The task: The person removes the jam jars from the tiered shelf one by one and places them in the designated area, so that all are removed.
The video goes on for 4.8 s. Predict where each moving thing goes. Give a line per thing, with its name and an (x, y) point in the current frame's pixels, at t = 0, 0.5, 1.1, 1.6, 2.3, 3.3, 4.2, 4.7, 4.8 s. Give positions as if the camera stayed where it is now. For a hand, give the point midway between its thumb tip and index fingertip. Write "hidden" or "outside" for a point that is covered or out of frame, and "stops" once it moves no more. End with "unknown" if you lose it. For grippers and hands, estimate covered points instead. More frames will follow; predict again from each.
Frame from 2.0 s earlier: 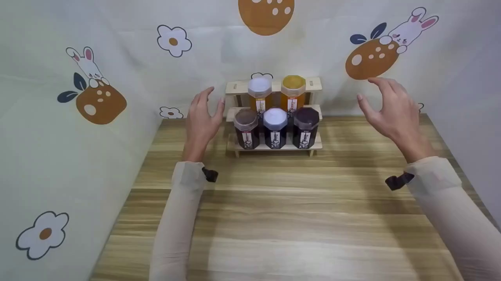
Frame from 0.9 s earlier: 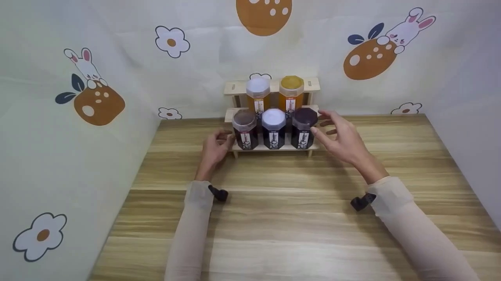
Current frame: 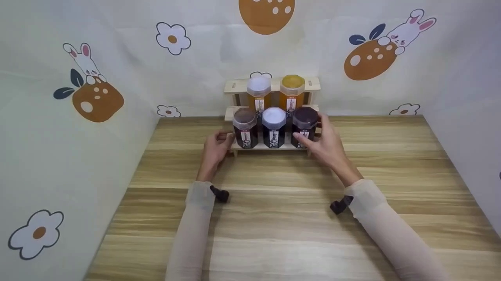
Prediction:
dark jam jar with dark purple lid: (305, 127) (307, 128) (330, 126) (337, 127) (333, 117) (329, 109) stops
right hand: (300, 126) (304, 126) (328, 124) (335, 124) (331, 116) (327, 110) (325, 103) (295, 122) (290, 126)

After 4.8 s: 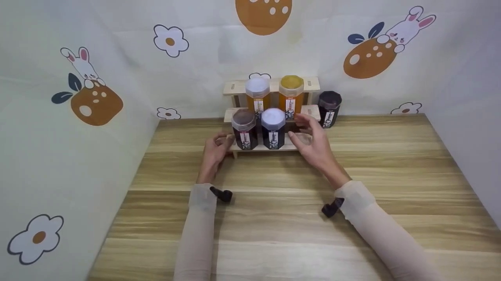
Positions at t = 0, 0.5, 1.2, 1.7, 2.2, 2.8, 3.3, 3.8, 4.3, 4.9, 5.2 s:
dark jam jar with white lid: (273, 129) (273, 129) (275, 129) (297, 130) (333, 125) (349, 124) (350, 119) (350, 113) (350, 110) stops
right hand: (290, 126) (274, 130) (273, 129) (295, 131) (332, 125) (348, 123) (350, 120) (348, 114) (348, 112) (350, 112) (353, 106)

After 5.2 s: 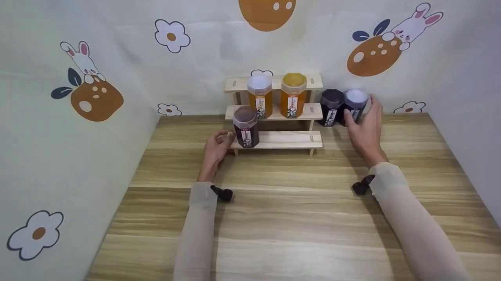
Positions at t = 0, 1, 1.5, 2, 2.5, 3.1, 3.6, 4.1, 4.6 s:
dark red jam jar with brownish lid: (247, 127) (247, 127) (247, 127) (246, 127) (251, 128) (270, 131) (312, 127) (353, 123) (369, 124)
right hand: (356, 104) (276, 132) (251, 135) (246, 131) (250, 133) (270, 135) (311, 131) (350, 128) (368, 127)

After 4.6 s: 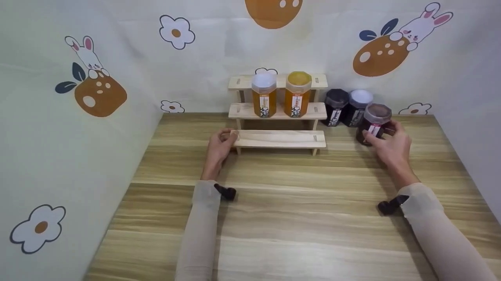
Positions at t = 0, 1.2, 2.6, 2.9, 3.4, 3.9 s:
dark red jam jar with brownish lid: (373, 125) (381, 110) stops
right hand: (373, 128) (380, 114) (381, 111) (385, 105) (361, 98) (322, 102)

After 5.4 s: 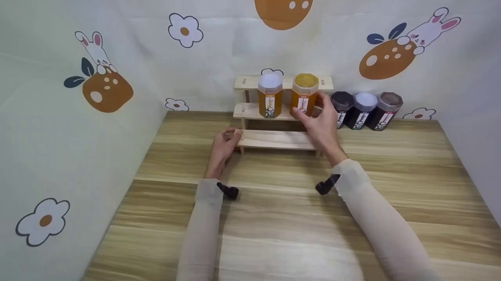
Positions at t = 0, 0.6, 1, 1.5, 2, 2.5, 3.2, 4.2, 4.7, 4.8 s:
orange jam jar with yellow lid: (304, 96) (314, 100) (329, 103) (351, 107) (354, 120) (344, 129) stops
right hand: (300, 102) (313, 105) (326, 110) (347, 113) (351, 126) (343, 134) (342, 132) (344, 116) (309, 112) (300, 113)

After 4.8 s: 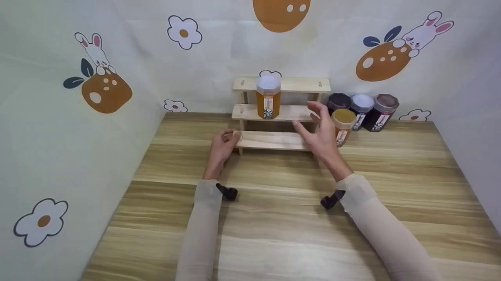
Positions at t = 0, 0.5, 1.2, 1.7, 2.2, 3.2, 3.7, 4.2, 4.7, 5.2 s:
orange jam jar with white lid: (268, 97) (268, 97) (268, 98) (273, 100) (285, 108) (360, 101) (387, 113) (369, 129) (365, 131) (363, 129)
right hand: (298, 114) (275, 111) (266, 106) (269, 109) (280, 118) (353, 110) (379, 118) (363, 133) (363, 136) (358, 135)

